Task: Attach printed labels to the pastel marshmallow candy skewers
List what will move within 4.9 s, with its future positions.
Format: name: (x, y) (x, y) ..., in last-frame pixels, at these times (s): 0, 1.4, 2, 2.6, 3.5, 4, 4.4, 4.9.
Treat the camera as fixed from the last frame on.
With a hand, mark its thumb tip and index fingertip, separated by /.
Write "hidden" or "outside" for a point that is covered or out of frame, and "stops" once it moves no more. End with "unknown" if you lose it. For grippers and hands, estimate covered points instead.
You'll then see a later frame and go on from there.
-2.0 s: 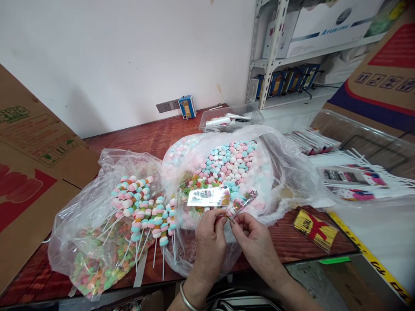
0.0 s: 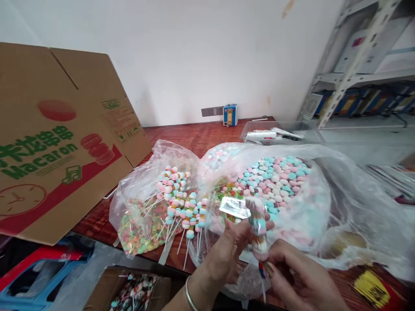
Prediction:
clear printed candy sleeve: (236, 207) (240, 208) (255, 211) (247, 221) (237, 215) (243, 220) (242, 222) (236, 220)
left hand: (226, 217)/(275, 227) (172, 251)/(167, 253) (256, 209)/(256, 201) (250, 212)/(241, 209) (238, 208)/(238, 214) (243, 212)/(241, 214) (240, 212)/(239, 214) (234, 214)/(233, 213)
right hand: (267, 261)/(272, 271) (259, 206)/(260, 193) (275, 204)/(268, 204) (261, 216)/(261, 228) (265, 225)/(261, 216) (256, 228)/(256, 229) (253, 244)/(251, 228) (246, 243)/(243, 220)

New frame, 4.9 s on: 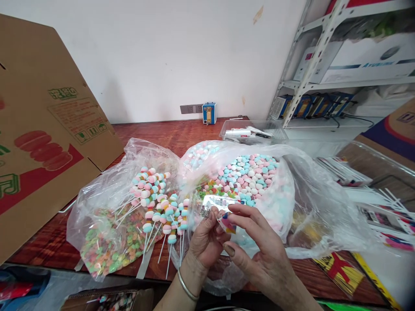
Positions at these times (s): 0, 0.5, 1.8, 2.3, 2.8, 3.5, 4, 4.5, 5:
clear printed candy sleeve: (218, 218) (179, 224) (166, 218) (171, 218) (182, 212) (193, 210) (195, 209) (196, 208) (202, 209)
pastel marshmallow skewer: hidden hidden hidden hidden (213, 234) (209, 231) (206, 225) (207, 221) (208, 216)
left hand: (216, 213)/(215, 212) (170, 219)/(170, 218) (166, 217)/(165, 218) (173, 214)/(175, 217) (183, 205)/(185, 204) (196, 203)/(197, 202) (198, 202)/(201, 203) (198, 200)/(203, 201) (209, 205)/(213, 207)
right hand: (228, 242)/(225, 220) (221, 227)/(214, 217) unknown

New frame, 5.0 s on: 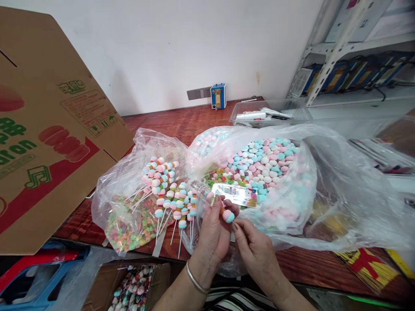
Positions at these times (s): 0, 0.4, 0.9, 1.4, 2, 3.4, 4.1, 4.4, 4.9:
clear printed candy sleeve: (209, 198) (206, 196) (216, 196) (215, 196) (211, 197) (222, 200) (225, 191) (229, 189) (222, 190)
pastel marshmallow skewer: (216, 205) (215, 206) (221, 202) (219, 201) (215, 201) (222, 200) (225, 191) (229, 189) (222, 190)
left hand: (216, 194)/(221, 196) (206, 180)/(207, 180) (219, 186)/(223, 188) (210, 183)/(220, 184) (223, 187)/(216, 180) (223, 189)/(226, 190) (240, 205)/(247, 202) (232, 203)/(239, 198) (235, 206)/(238, 206)
right hand: (236, 228)/(230, 228) (240, 227)/(233, 235) (240, 229)/(237, 220) (242, 222)/(237, 235) (238, 230)/(234, 223) (240, 223)/(235, 221) (245, 214)/(240, 209) (244, 220)/(242, 202) (239, 217)/(231, 211)

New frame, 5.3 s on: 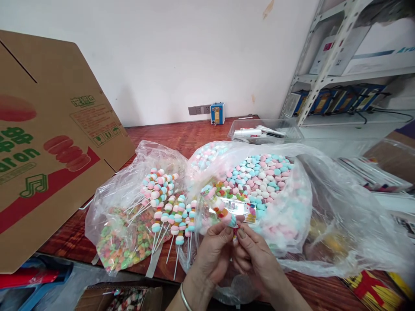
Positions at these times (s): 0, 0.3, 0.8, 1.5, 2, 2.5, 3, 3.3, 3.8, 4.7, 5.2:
clear printed candy sleeve: (220, 208) (216, 207) (226, 212) (222, 211) (247, 267) (255, 229) (254, 227) (271, 230) (256, 217) (312, 250) (309, 243)
pastel marshmallow skewer: (221, 210) (218, 210) (227, 215) (223, 213) (247, 267) (256, 231) (255, 229) (270, 231) (255, 219) (311, 252) (308, 246)
gold twist tie: hidden hidden hidden hidden hidden hidden hidden (336, 270) (329, 272) (320, 274) (311, 267)
left hand: (235, 229)/(239, 221) (234, 225)/(233, 222) (241, 238)/(241, 234) (240, 236)/(238, 232) (281, 302)/outside (266, 248)/(265, 254) (263, 248)/(263, 249) (268, 247)/(265, 256) (256, 239)/(252, 242) (315, 277)/(316, 282) (319, 272)/(318, 275)
right hand: (238, 231)/(234, 242) (233, 228)/(230, 241) (237, 232)/(234, 242) (275, 282)/(271, 291) (363, 296)/outside (324, 258)/(317, 261) (326, 268)/(321, 270) (346, 293)/(348, 305) (334, 289)/(331, 297) (327, 299)/(328, 308) (321, 294)/(319, 300)

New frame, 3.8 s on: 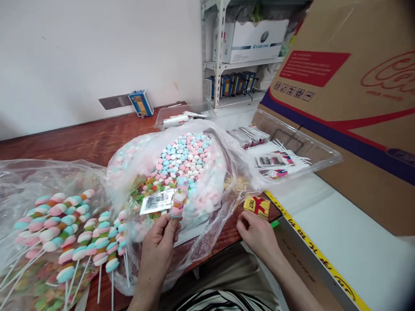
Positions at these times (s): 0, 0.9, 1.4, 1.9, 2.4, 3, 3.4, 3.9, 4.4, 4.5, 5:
clear printed candy sleeve: (179, 200) (221, 204) (222, 199) (217, 185) (214, 183) (214, 184) (237, 199) (236, 203) (225, 190) (218, 186) (220, 189)
pastel marshmallow skewer: (178, 201) (221, 205) (222, 201) (217, 187) (215, 185) (214, 186) (236, 200) (234, 204) (224, 191) (218, 188) (219, 190)
gold twist tie: (232, 213) (232, 216) (229, 214) hidden hidden hidden (238, 210) (225, 208) (211, 206) (209, 206) (208, 209)
left hand: (179, 219)/(181, 222) (224, 222)/(226, 225) (228, 216)/(231, 217) (224, 199)/(223, 200) (222, 196)/(222, 196) (222, 198)/(223, 199) (225, 212)/(228, 217) (214, 220)/(221, 217) (210, 208)/(212, 209) (208, 205)/(208, 206) (204, 212)/(210, 208)
right hand: (242, 220)/(241, 226) (237, 231)/(237, 237) (236, 228)/(235, 233) (241, 221)/(240, 226) (231, 215)/(231, 217) (236, 214)/(237, 219) (241, 210)/(240, 214) (231, 212)/(229, 220) (215, 215)/(213, 215) (214, 212)/(211, 214) (211, 206)/(210, 208)

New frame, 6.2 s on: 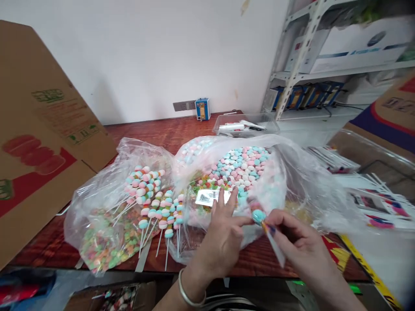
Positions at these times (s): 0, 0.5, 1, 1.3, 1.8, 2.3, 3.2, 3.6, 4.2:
clear printed candy sleeve: (261, 218) (187, 234) hidden hidden hidden hidden hidden hidden hidden
pastel marshmallow skewer: (261, 218) (187, 234) hidden hidden hidden hidden hidden hidden hidden
clear printed candy sleeve: (215, 198) (215, 198) (217, 198) (220, 191) (225, 195) (220, 207) (215, 213) stops
left hand: (239, 226)/(260, 223) (188, 247)/(181, 232) (111, 293)/outside (191, 238)/(196, 228) (230, 199)/(232, 191) (223, 202)/(219, 203) (212, 201)/(215, 205) (215, 205)/(212, 204) (218, 206)/(216, 203)

